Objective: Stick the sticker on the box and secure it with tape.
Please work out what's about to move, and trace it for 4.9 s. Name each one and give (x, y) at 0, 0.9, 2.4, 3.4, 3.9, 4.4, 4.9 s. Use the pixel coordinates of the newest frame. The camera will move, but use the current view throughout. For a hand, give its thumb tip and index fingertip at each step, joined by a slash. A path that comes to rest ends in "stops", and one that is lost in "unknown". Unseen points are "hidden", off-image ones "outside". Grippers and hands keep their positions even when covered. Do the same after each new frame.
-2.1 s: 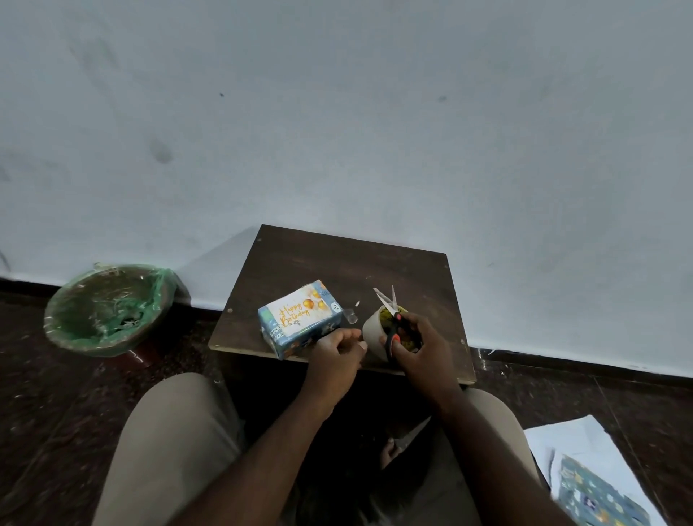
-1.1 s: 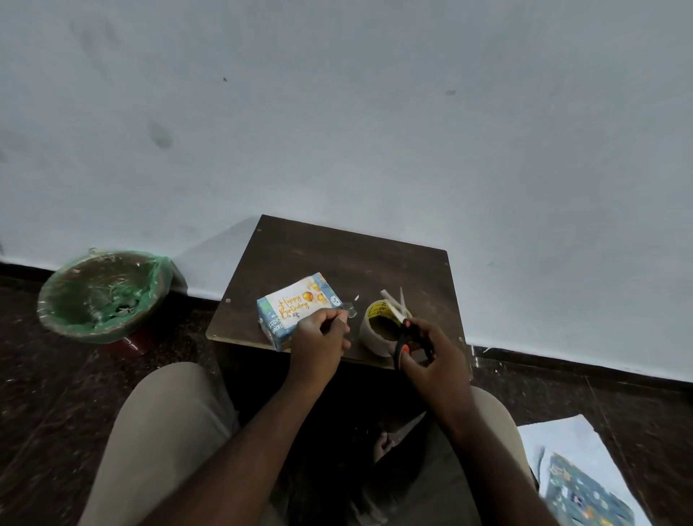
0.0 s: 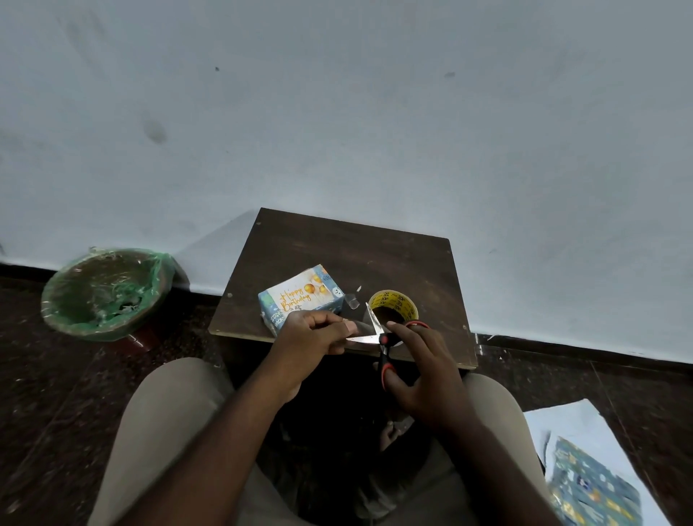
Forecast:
red and black scissors: (387, 341) (442, 324) (440, 333) stops
left hand: (352, 324)/(355, 328) (355, 332)/(350, 329) (351, 316)/(354, 314) (361, 324)/(365, 323) (365, 328)/(367, 324) (368, 337)/(371, 334) (365, 340)/(361, 345)
right hand: (385, 366)/(386, 322) (445, 334)/(453, 339) (385, 327)/(368, 331) (384, 330)/(365, 330) (375, 332)/(365, 334) (379, 337)/(366, 342) (371, 340)/(360, 342)

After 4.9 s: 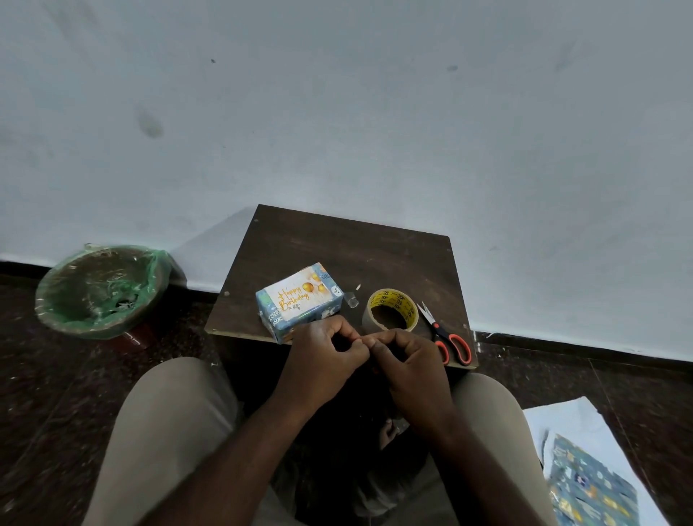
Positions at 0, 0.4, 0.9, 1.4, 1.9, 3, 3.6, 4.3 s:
small scrap of clear tape: (365, 341) (365, 339) (366, 338) (367, 337) (372, 337) (368, 347) (374, 343) (371, 262)
left hand: (364, 341)/(361, 345) (364, 337)/(360, 344) (359, 341)/(360, 346) (360, 339)/(362, 344) (355, 317)/(356, 337) (369, 349)/(366, 346) (368, 343)/(370, 342) (347, 327)/(354, 330)
right hand: (371, 341)/(360, 343) (374, 341)/(358, 344) (374, 343)/(359, 348) (374, 340)/(357, 344) (385, 339)/(368, 342) (376, 348)/(365, 352) (385, 343)/(372, 346) (376, 259)/(375, 267)

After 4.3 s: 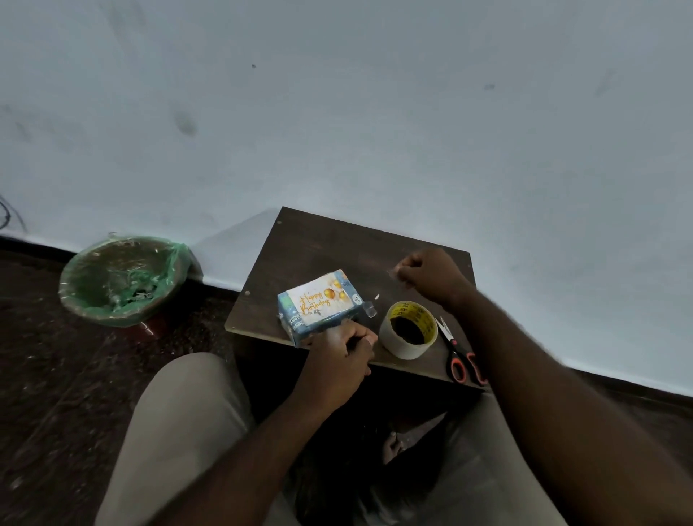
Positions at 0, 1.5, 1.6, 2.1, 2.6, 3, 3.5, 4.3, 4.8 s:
clear tape roll with yellow core: (408, 330) (408, 330) (408, 330) (408, 330) (408, 330) (408, 330) (408, 330) (382, 352) (373, 369)
small scrap of clear tape: (393, 272) hidden hidden hidden hidden hidden (400, 295) stops
left hand: (366, 336)/(374, 340) (369, 346)/(372, 351) (368, 346)/(371, 350) (367, 349)/(368, 353) (371, 352)/(372, 356) (366, 348)/(367, 353) (362, 348)/(367, 346) (383, 361)/(374, 311) (386, 370)/(375, 323)
right hand: (398, 270)/(397, 278) (378, 285)/(380, 283) (373, 290)/(378, 285) (380, 290)/(393, 284) (404, 295)/(403, 291) (392, 280)/(398, 288) (404, 295)/(409, 289) (390, 361)/(397, 326) (380, 372)/(391, 360)

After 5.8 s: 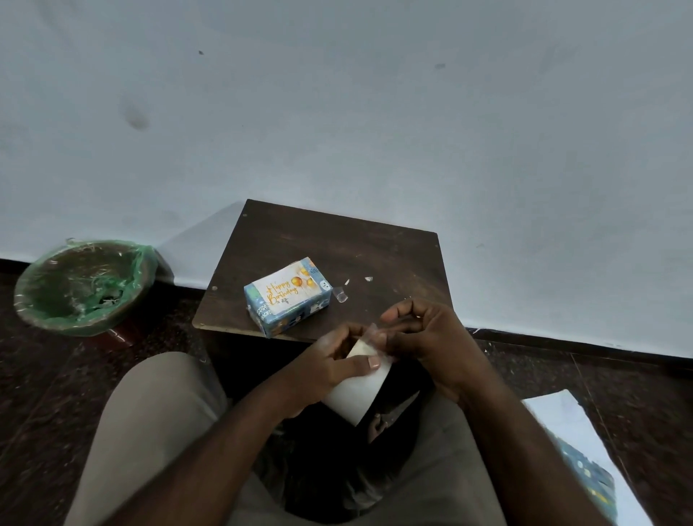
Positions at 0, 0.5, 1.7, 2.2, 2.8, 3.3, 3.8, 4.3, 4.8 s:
clear tape roll with yellow core: (356, 383) (378, 389) (392, 462) (389, 405) (379, 407) (380, 399) (382, 400) (382, 404) (375, 399)
left hand: (380, 365)/(377, 341) (401, 389)/(402, 318) (437, 442)/(455, 380) (399, 351)/(408, 321) (387, 347)/(394, 317) (382, 341)/(389, 309) (380, 339)/(386, 296) (380, 342)/(391, 301) (373, 340)/(382, 308)
right hand: (376, 342)/(384, 323) (411, 325)/(415, 303) (421, 374)/(399, 348) (381, 361)/(373, 341) (372, 360)/(363, 336) (386, 320)/(374, 334) (382, 315)/(372, 327) (384, 319)/(375, 334) (396, 307)/(375, 326)

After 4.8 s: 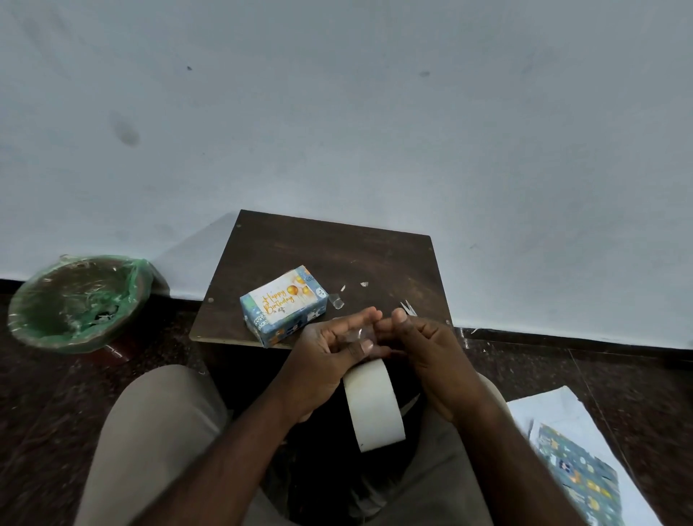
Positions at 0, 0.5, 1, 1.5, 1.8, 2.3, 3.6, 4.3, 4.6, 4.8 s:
red and black scissors: (412, 312) (420, 322) (419, 322) (415, 338) (419, 357) (411, 362) (404, 372) stops
clear tape roll with yellow core: (374, 405) (357, 394) (356, 393) (354, 397) (345, 420) (343, 438) (345, 448) stops
left hand: (370, 346)/(378, 313) (351, 339)/(359, 309) (351, 341)/(359, 309) (353, 344)/(361, 311) (359, 360)/(370, 327) (368, 376)/(388, 343) (373, 385)/(390, 355) (371, 383)/(389, 351) stops
right hand: (391, 312)/(371, 332) (426, 343)/(422, 331) (428, 331)/(430, 332) (422, 364)/(411, 341) (430, 371)/(404, 352) (426, 372)/(403, 365) (415, 391)/(394, 368) (417, 386)/(396, 367) stops

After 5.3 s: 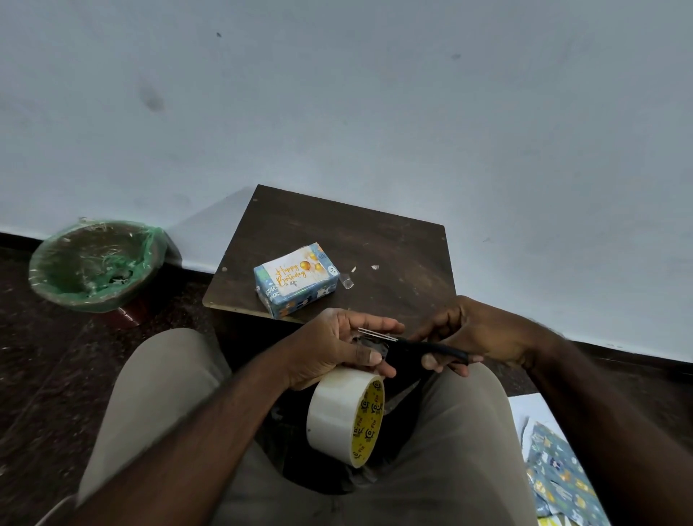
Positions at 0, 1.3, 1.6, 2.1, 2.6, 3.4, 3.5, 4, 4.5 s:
red and black scissors: (412, 344) (415, 304) (442, 306) stops
clear tape roll with yellow core: (346, 416) (360, 367) (364, 361) (381, 350) (396, 309) (401, 299) stops
short strip of clear tape: (371, 346) (352, 314) (351, 306) (368, 307) (336, 285) (353, 302) (357, 302) (371, 293) (354, 303)
left hand: (383, 361)/(400, 328) (362, 322)/(358, 284) (364, 314)/(351, 275) (379, 315)/(380, 306) (338, 275)/(349, 277) (294, 253)/(374, 285) (293, 250)/(383, 279) (367, 303)/(360, 276) (355, 304)/(360, 300)
right hand: (423, 367)/(404, 349) (423, 307)/(432, 310) (363, 323)/(369, 300) (396, 331)/(390, 279) (393, 308)/(392, 281) (359, 298)/(357, 303) (367, 296)/(367, 301) (382, 294)/(369, 297) (356, 307)/(362, 297)

